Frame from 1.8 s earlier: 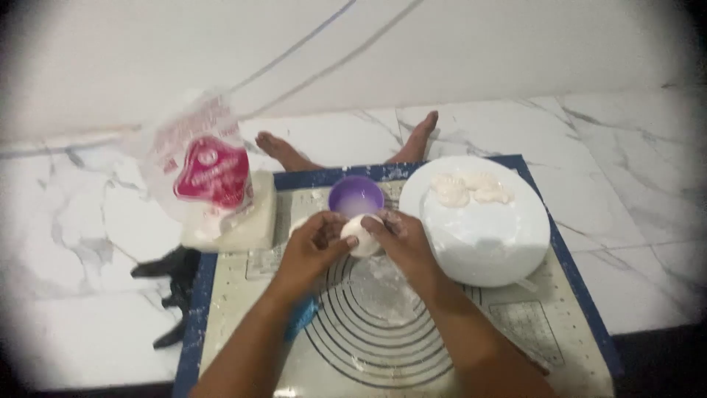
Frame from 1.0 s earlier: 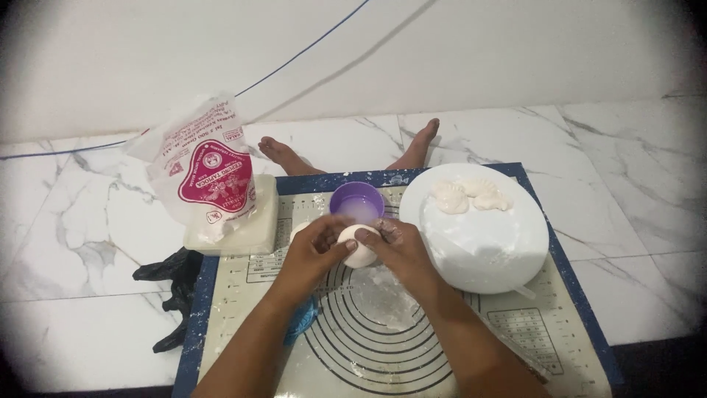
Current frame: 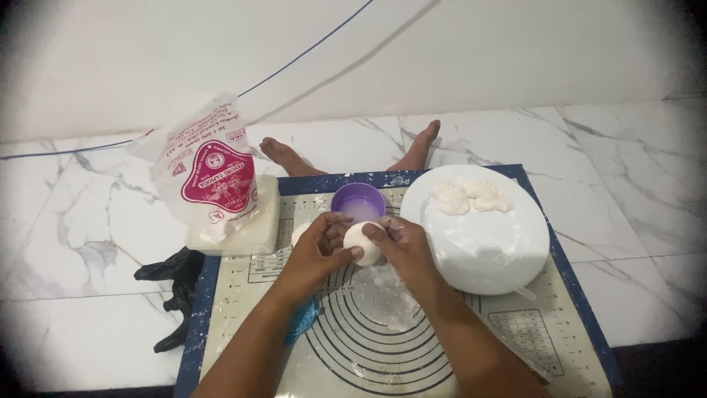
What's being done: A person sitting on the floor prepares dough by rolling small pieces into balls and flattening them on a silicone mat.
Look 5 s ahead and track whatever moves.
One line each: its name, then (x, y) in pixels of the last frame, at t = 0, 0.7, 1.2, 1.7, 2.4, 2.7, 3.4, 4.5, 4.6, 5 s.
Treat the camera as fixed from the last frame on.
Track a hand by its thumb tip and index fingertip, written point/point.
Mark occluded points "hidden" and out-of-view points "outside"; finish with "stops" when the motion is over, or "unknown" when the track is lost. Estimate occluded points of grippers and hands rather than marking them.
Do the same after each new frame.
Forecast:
left hand: (358, 253)/(353, 219) (353, 245)/(352, 223) (347, 237)/(347, 220) (349, 244)/(347, 232) (347, 243)/(346, 234) (346, 242)/(346, 234) (355, 245)/(353, 219) (345, 243)/(343, 219) (350, 245)/(346, 210) (350, 248)/(343, 215)
right hand: (366, 225)/(362, 235) (363, 228)/(360, 236) (362, 230)/(360, 221) (360, 236)/(356, 230) (358, 237)/(358, 231) (358, 239)/(354, 234) (365, 230)/(367, 225) (361, 234)/(360, 246) (363, 230)/(361, 240) (362, 236)/(363, 228)

